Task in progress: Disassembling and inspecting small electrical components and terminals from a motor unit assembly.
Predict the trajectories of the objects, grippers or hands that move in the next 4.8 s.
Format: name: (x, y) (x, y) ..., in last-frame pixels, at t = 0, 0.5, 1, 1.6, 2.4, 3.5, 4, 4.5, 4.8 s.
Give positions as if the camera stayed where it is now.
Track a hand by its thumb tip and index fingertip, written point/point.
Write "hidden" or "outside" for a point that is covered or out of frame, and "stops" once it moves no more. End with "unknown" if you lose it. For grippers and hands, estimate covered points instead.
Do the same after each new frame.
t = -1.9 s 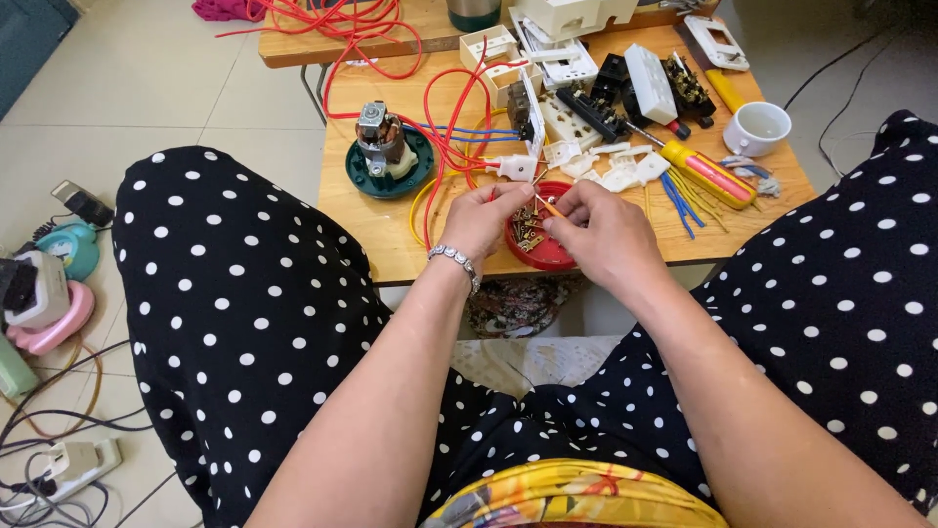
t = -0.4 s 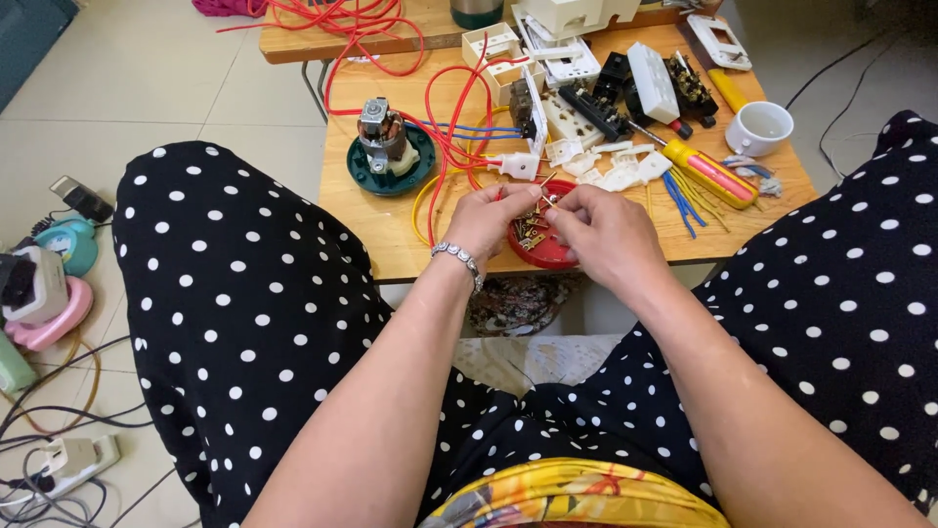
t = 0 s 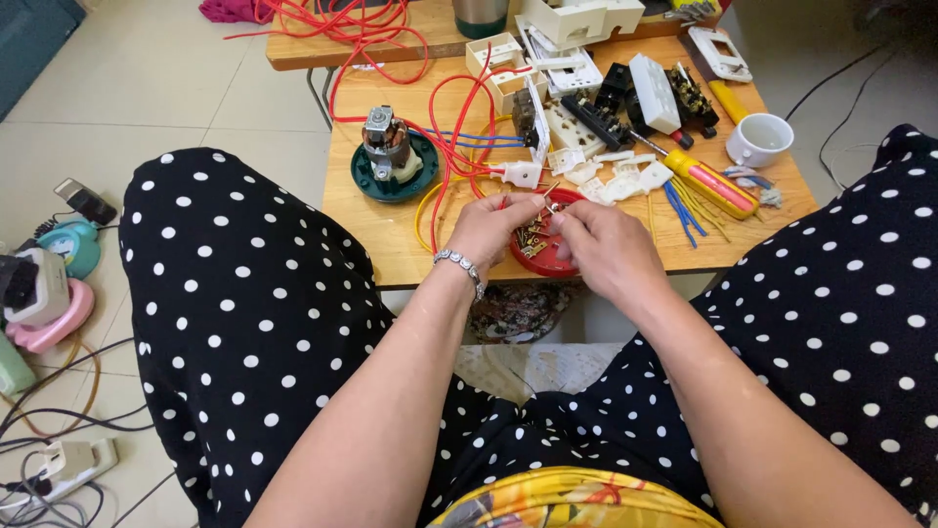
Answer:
slim orange tester screwdriver: (555, 214) (554, 214) (554, 215) (556, 216) (555, 218) (557, 217) (566, 206) (578, 210) (578, 207)
left hand: (543, 204)/(537, 203) (544, 207)/(536, 207) (543, 209)/(535, 209) (545, 206)/(537, 207) (549, 206)/(543, 206) (546, 205)/(542, 204) (529, 217)/(519, 212) (535, 236)/(531, 229) (539, 250)/(539, 242)
right hand: (567, 223)/(555, 236) (560, 227)/(555, 240) (561, 227)/(555, 239) (561, 229)/(555, 242) (562, 229)/(556, 242) (559, 230)/(554, 243) (569, 223)/(566, 235) (587, 221)/(585, 230) (583, 226)/(584, 235)

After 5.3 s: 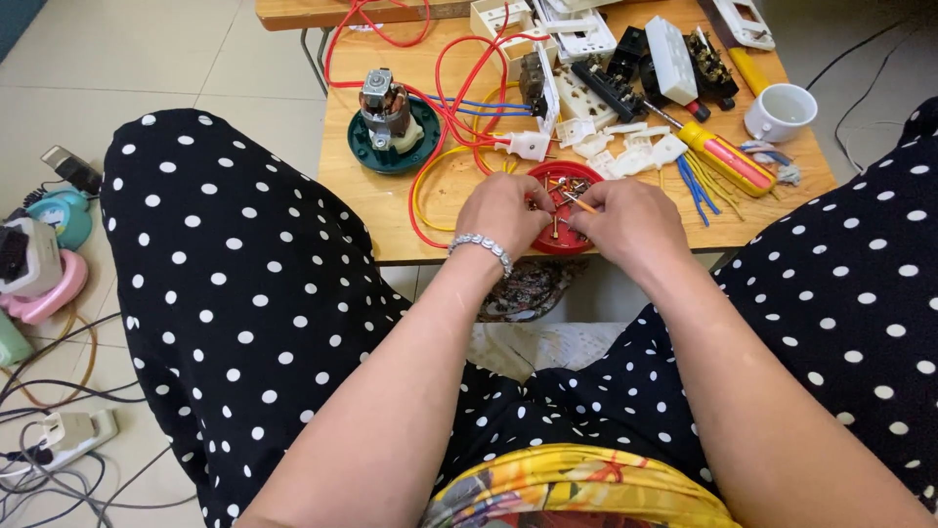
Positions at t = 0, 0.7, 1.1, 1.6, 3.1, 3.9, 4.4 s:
slim orange tester screwdriver: (583, 205) (584, 200) (576, 206) (615, 178) (626, 194) (612, 170) (614, 230)
left hand: (540, 219)/(547, 211) (538, 219)/(547, 214) (525, 210)/(532, 209) (519, 202)/(518, 199) (554, 211)/(545, 199) (546, 194)/(546, 187) (543, 190)/(546, 186)
right hand: (583, 220)/(581, 216) (580, 228)/(575, 229) (572, 235)/(575, 236) (590, 203)/(596, 209) (573, 165)/(579, 167) (570, 186)/(576, 186) (568, 180)/(570, 200)

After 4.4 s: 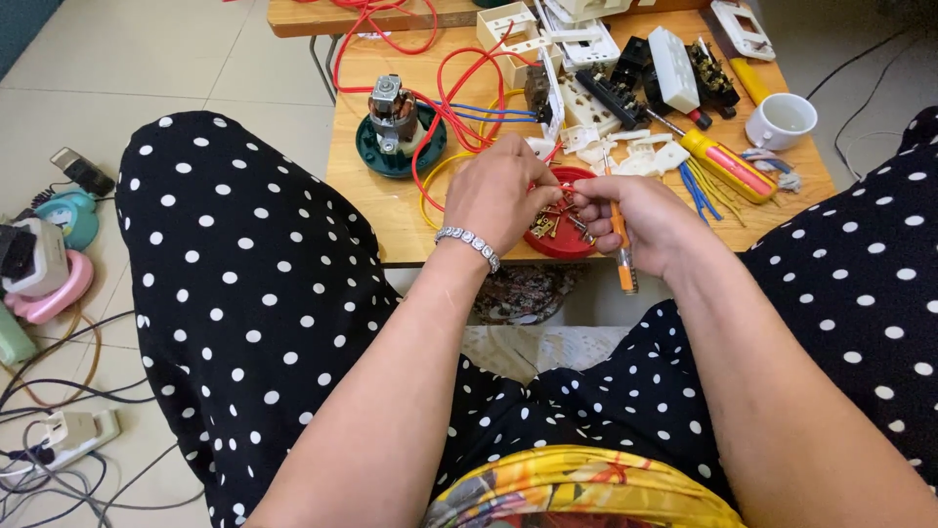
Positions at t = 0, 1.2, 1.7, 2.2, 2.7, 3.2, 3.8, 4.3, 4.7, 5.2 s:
slim orange tester screwdriver: (620, 235) (615, 236) (626, 176) (616, 175) (625, 171) (616, 173) (620, 177) (611, 184) (609, 188) (639, 212)
white two-pin plug: (541, 147) (541, 147) (541, 147) (541, 147) (541, 147) (541, 147) (541, 147) (541, 147) (541, 147) (558, 132)
left hand: (550, 193)/(553, 190) (552, 195)/(552, 189) (566, 223)/(564, 219) (560, 220)/(559, 216) (556, 215)/(555, 209) (550, 195)/(553, 192) (479, 195)/(486, 182) (499, 167)/(486, 155) (500, 160)/(496, 137) (520, 132)/(516, 127)
right hand: (575, 184)/(577, 204) (577, 182)/(576, 198) (576, 176)/(576, 175) (592, 184)/(589, 203) (588, 185)/(587, 177) (583, 179)/(581, 178) (588, 190)/(586, 184) (582, 198)/(577, 193) (581, 205)/(577, 194) (604, 138)/(603, 142)

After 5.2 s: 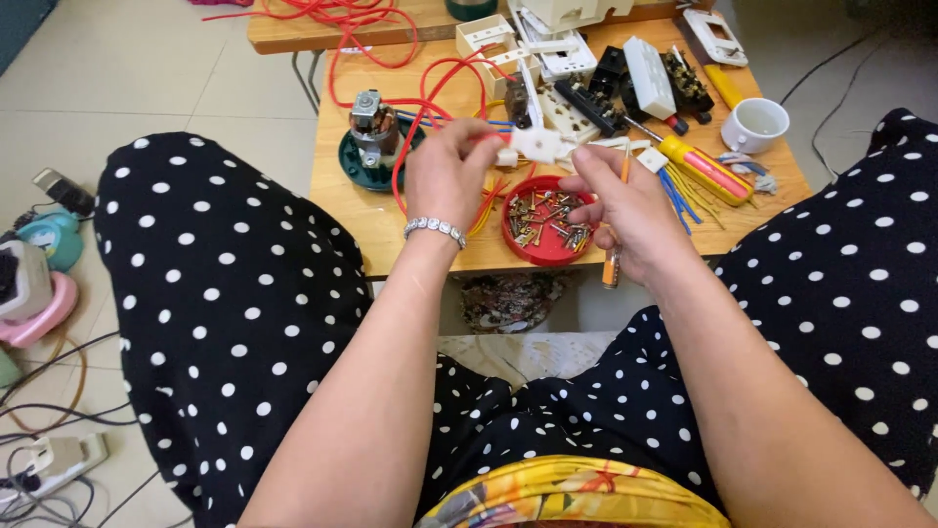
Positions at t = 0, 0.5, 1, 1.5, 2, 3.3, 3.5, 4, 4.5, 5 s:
slim orange tester screwdriver: (619, 220) (600, 240) (612, 230) (585, 228) (581, 222) (560, 218) (565, 223) (551, 200) stops
white two-pin plug: (536, 144) (543, 174) (547, 167) (514, 147) (509, 152) (523, 161) stops
left hand: (500, 144)/(497, 139) (512, 177)/(531, 134) (534, 179)/(536, 158) (515, 164)/(508, 158) (504, 166)/(502, 157) (518, 175)/(516, 157) (520, 179)/(519, 161) stops
right hand: (581, 149)/(583, 152) (565, 181)/(565, 176) (591, 153)/(579, 177) (562, 207)/(584, 176) (560, 207)/(566, 181) (550, 190)/(535, 193) (553, 196)/(548, 189) (554, 220)/(551, 198) (551, 231)/(552, 201) (557, 220)/(552, 194)

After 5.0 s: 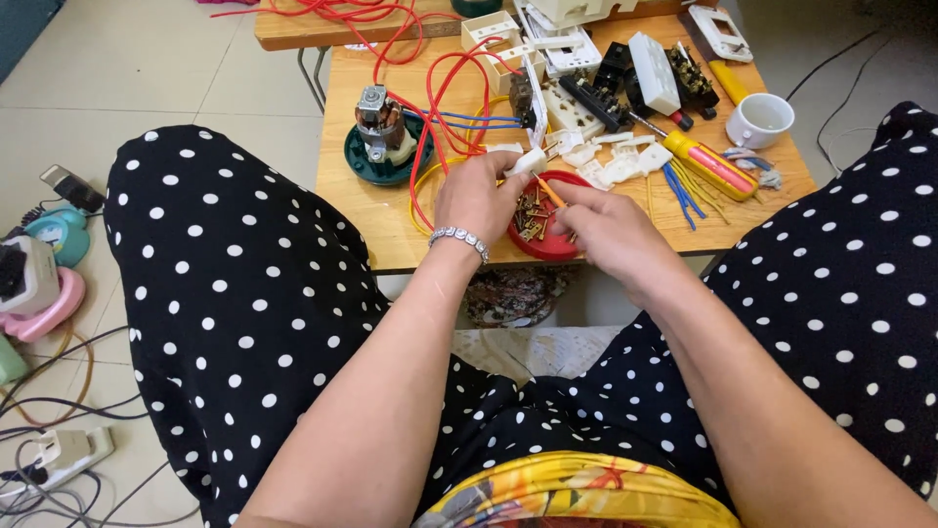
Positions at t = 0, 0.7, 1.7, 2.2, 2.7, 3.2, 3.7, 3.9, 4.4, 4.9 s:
slim orange tester screwdriver: (557, 201) (558, 204) (567, 211) (569, 217) (588, 243) (593, 252) (597, 251) (566, 215) stops
white two-pin plug: (529, 163) (530, 172) (538, 183) (541, 185) (543, 186) (550, 187) stops
left hand: (522, 179)/(521, 163) (522, 187)/(519, 170) (531, 197)/(527, 180) (532, 200)/(530, 182) (535, 201)/(536, 182) (541, 204)/(543, 185) (542, 207)/(543, 188) stops
right hand: (560, 217)/(555, 191) (558, 224)/(559, 200) (578, 231)/(564, 203) (576, 227)/(569, 204) (574, 210)/(568, 210) (566, 219)/(560, 227) (566, 220)/(562, 226) (568, 223)/(569, 222) stops

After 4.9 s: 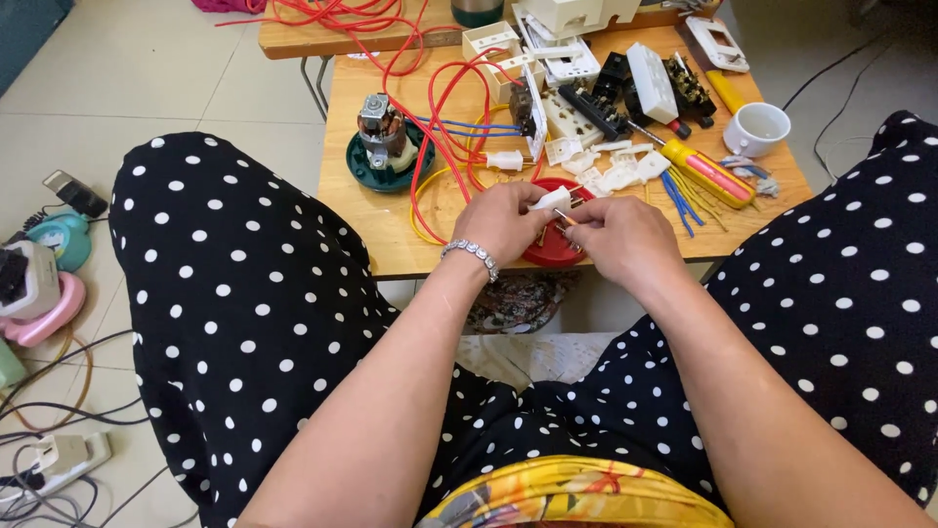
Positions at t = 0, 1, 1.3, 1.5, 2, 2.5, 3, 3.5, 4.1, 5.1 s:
slim orange tester screwdriver: (569, 221) (570, 229) (572, 227) (567, 217) (561, 227) (583, 265) (561, 231) (566, 237) (563, 228) (563, 228)
left hand: (546, 218)/(545, 201) (532, 215)/(533, 199) (530, 215)/(527, 208) (531, 214)/(527, 206) (536, 215)/(527, 206) (533, 213)/(527, 203) (534, 213)/(530, 202) stops
right hand: (575, 235)/(575, 225) (577, 241)/(574, 231) (579, 240)/(577, 229) (578, 233)/(572, 222) (570, 232)/(563, 234) (558, 233)/(554, 239) (570, 236)/(560, 233) (566, 251)/(563, 234) (577, 237)/(566, 232) (575, 239)/(566, 233)

